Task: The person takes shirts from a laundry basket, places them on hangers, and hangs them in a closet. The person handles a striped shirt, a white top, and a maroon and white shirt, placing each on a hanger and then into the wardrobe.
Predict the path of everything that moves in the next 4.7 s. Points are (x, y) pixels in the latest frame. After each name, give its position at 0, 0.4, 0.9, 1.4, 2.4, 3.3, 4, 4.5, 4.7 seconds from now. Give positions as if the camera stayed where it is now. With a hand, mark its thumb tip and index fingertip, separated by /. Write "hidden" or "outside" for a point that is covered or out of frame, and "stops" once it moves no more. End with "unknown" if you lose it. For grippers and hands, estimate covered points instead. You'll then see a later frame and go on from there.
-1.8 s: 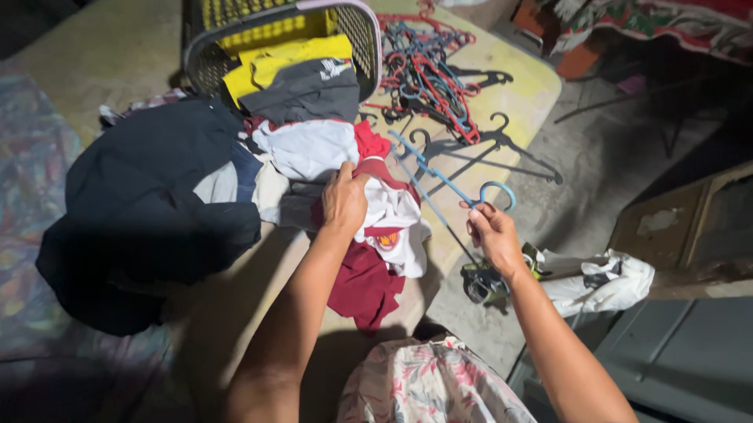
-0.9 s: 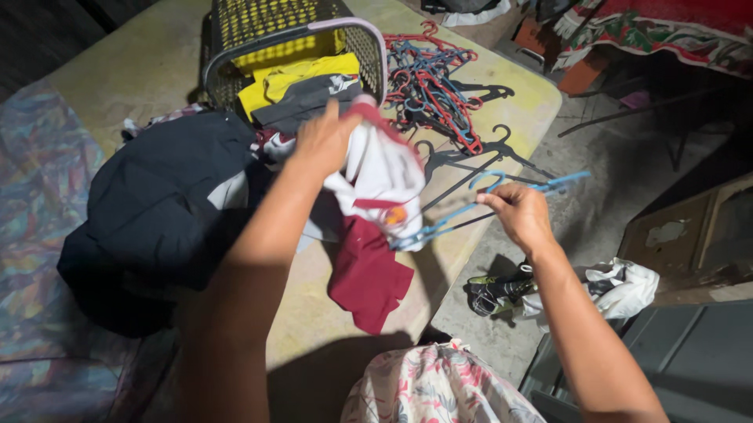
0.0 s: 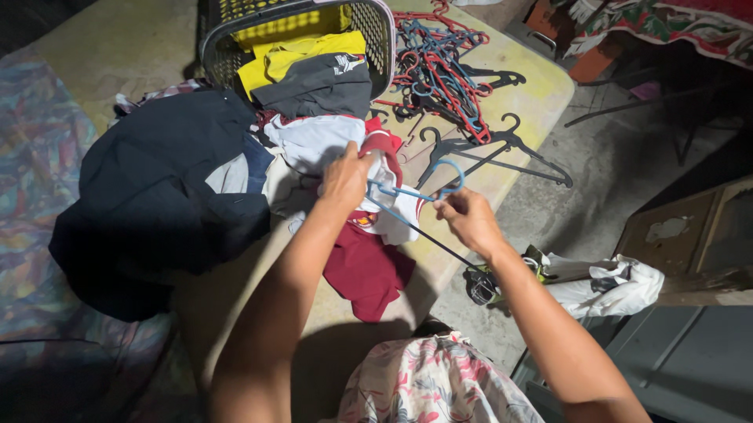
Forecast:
maroon and white polo shirt: (374, 229) (372, 236) (401, 144) (392, 172) (385, 215) (376, 219) (387, 215) (374, 210) (360, 205)
light blue plastic hanger: (424, 200) (428, 182) (529, 115) (518, 153) (421, 156) (418, 155) (411, 163) (388, 173) (383, 167)
left hand: (363, 168)/(372, 158) (403, 186)/(413, 169) (355, 134)/(335, 104) (299, 105)/(303, 103) (400, 178)/(394, 163) (386, 176)/(377, 157) (373, 178)/(372, 160) (340, 175)/(343, 160) (339, 167)/(342, 155)
right hand: (435, 205)/(438, 205) (423, 191)/(425, 192) (502, 126)/(505, 114) (507, 144)/(503, 143) (444, 159)/(443, 152) (435, 210)/(435, 207) (460, 186)/(463, 187) (478, 168)/(471, 173) (461, 166)/(462, 167)

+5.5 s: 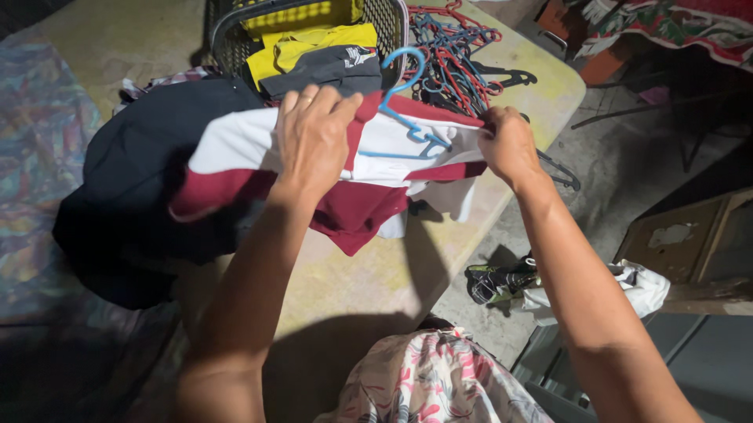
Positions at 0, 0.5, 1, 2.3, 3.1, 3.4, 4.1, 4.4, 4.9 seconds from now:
maroon and white polo shirt: (353, 176) (368, 160) (359, 169) (384, 204) (412, 184) (408, 179) (426, 204) (402, 200) (417, 200)
light blue plastic hanger: (394, 118) (363, 80) (350, 92) (417, 149) (467, 119) (508, 109) (477, 150) (469, 133) (446, 135)
left hand: (348, 113)/(359, 99) (327, 98)/(325, 78) (310, 111)/(307, 90) (383, 165)/(384, 152) (333, 177)/(331, 173) (316, 136)/(327, 131) (336, 168)/(337, 175) (337, 157)/(333, 150) (379, 149)/(373, 145)
right hand: (486, 131)/(484, 116) (484, 118)/(485, 88) (497, 151)/(499, 149) (427, 139)/(422, 134) (514, 59)/(505, 69) (535, 28)/(526, 48) (501, 95)/(500, 105) (513, 80)/(503, 91) (476, 83)/(473, 95)

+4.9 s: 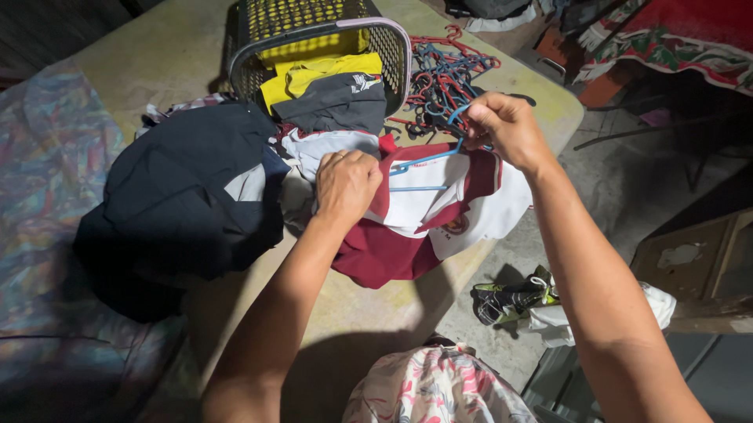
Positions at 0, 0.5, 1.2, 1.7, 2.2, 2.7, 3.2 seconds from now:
maroon and white polo shirt: (418, 217) (414, 219) (393, 197) (354, 149) (367, 178) (381, 187) (391, 185)
light blue plastic hanger: (445, 155) (438, 155) (404, 117) (323, 19) (353, 52) (409, 87) (417, 84)
left hand: (381, 169)/(375, 165) (387, 166)/(379, 161) (355, 125)/(344, 115) (266, 36)/(249, 20) (305, 60)/(296, 52) (364, 96)/(355, 86) (373, 97)/(361, 81)
right hand: (473, 107)/(470, 118) (463, 110)/(460, 120) (487, 152)/(483, 130) (545, 133)/(540, 135) (572, 111)/(566, 118) (484, 113)/(490, 91) (485, 114)/(487, 110)

